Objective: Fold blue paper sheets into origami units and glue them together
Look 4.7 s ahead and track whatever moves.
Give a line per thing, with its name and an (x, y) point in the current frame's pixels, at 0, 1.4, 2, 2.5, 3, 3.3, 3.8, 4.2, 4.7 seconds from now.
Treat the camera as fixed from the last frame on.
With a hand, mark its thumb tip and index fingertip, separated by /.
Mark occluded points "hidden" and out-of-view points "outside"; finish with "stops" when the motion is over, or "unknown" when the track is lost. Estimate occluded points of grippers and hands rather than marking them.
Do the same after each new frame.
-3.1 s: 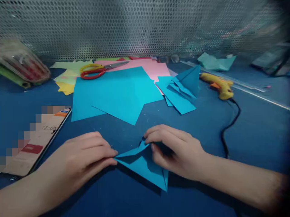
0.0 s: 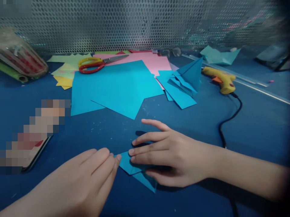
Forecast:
folded blue origami unit: (137, 170) (140, 155) (142, 155) (131, 147) (126, 159) (130, 155) (116, 146) (116, 148) (116, 152)
yellow hot glue gun: (222, 78) (222, 78) (222, 78) (222, 76) (244, 61) (269, 35) (214, 77) (162, 129) (153, 147)
left hand: (101, 176)/(121, 168) (115, 168)/(128, 157) (119, 174)/(131, 165) (110, 143)/(118, 147) (120, 172)/(121, 134) (115, 159)/(119, 159) (114, 153)/(119, 121) (113, 158)/(120, 117) (115, 164)/(122, 122)
right hand: (144, 170)/(130, 165) (160, 144)/(152, 140) (189, 87)/(194, 85) (209, 87)/(225, 92) (228, 67)/(230, 66) (236, 65)/(231, 57) (188, 101)/(191, 100) (153, 143)/(155, 141) (150, 157)/(155, 152)

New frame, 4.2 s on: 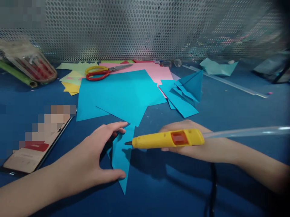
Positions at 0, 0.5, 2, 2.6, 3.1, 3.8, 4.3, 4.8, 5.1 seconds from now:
yellow hot glue gun: (170, 139) (160, 157) (164, 147) (171, 150) (160, 158) (165, 147) (162, 156) (163, 157) (161, 156)
left hand: (119, 166)/(127, 124) (120, 173)/(129, 130) (126, 175)/(130, 127) (125, 174)/(129, 126) (127, 175)/(128, 124) stops
right hand: (160, 152)/(162, 150) (157, 166)/(162, 162) (161, 153)/(169, 153) (169, 158)/(178, 155) (157, 165)/(168, 159) (163, 153)/(173, 153) (159, 159)/(170, 159) (159, 157)/(169, 158) (157, 157)/(167, 157)

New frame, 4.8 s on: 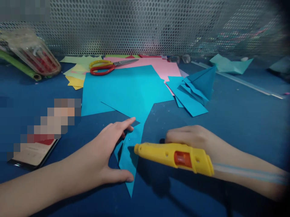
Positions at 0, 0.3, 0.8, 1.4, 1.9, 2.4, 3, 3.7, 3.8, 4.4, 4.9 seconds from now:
yellow hot glue gun: (175, 157) (173, 155) (174, 164) (177, 157) (172, 159) (174, 168) (176, 159) (175, 171) (179, 170) (178, 169) (183, 161)
right hand: (167, 156)/(178, 157) (165, 156)/(176, 156) (167, 153)/(176, 156) (163, 158)/(176, 153) (164, 158)/(177, 157) (165, 158)/(175, 159) (167, 150)/(178, 154) (168, 151)/(173, 158) (168, 151)/(174, 159) (168, 149)/(174, 154) (169, 146)/(176, 151)

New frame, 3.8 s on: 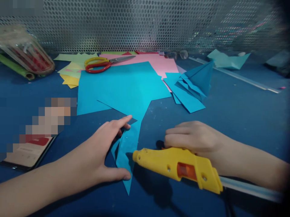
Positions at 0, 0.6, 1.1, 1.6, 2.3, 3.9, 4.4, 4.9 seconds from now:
folded blue origami unit: (126, 153) (125, 153) (126, 153) (126, 153) (126, 153) (139, 148) (142, 148) (144, 146)
yellow hot glue gun: (178, 167) (176, 166) (181, 158) (179, 147) (179, 147) hidden hidden (229, 85)
left hand: (131, 168)/(133, 116) (131, 171)/(133, 117) (131, 170)/(134, 117) (132, 170)/(132, 116) (131, 169)/(131, 117) (122, 162)/(146, 139) (123, 159)/(145, 146) (133, 161)/(140, 141)
right hand: (166, 148)/(173, 156) (166, 147)/(172, 151) (167, 143)/(174, 148) (169, 148)/(185, 149) (168, 148)/(183, 149) unknown

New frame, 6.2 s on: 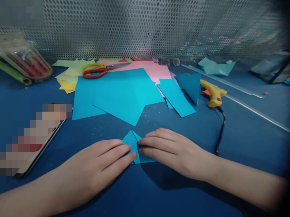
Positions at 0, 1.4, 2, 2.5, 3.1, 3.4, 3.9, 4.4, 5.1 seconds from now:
yellow hot glue gun: (213, 92) (213, 92) (213, 92) (213, 92) (213, 92) (213, 92) (214, 86) (214, 81) (227, 75)
left hand: (116, 163)/(132, 157) (108, 178)/(131, 161) (133, 193)/(136, 163) (128, 198)/(137, 163) (117, 182)/(135, 166) (115, 182)/(137, 164) (116, 184)/(138, 165) (110, 188)/(138, 164) (115, 174)/(132, 148)
right hand: (148, 153)/(139, 152) (146, 160)/(137, 157) (149, 161)/(137, 157) (145, 161)/(135, 157) (143, 165)/(132, 154) (144, 166)/(130, 151) unknown

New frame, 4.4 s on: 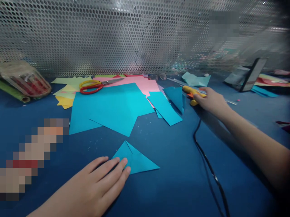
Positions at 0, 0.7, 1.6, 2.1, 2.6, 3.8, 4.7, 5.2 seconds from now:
folded blue origami unit: (132, 159) (129, 162) (128, 166) (128, 161) (141, 145) (170, 99) stops
blue paper sheet: (120, 110) (120, 110) (120, 110) (120, 110) (120, 110) (125, 114) (149, 163) (149, 162)
left hand: (106, 202)/(132, 174) (111, 186)/(126, 158) (112, 170)/(108, 184) (113, 166)/(110, 181) (109, 162)/(107, 175) (114, 161)/(117, 138) (114, 190)/(136, 177) (122, 208)/(137, 165)
right hand: (192, 92)/(196, 87) (133, 179)/(127, 155) (137, 164)/(146, 172) (141, 156)/(146, 162) (156, 130)/(163, 137) (139, 150)/(127, 144) (141, 149)/(161, 160) (146, 142)/(158, 154)

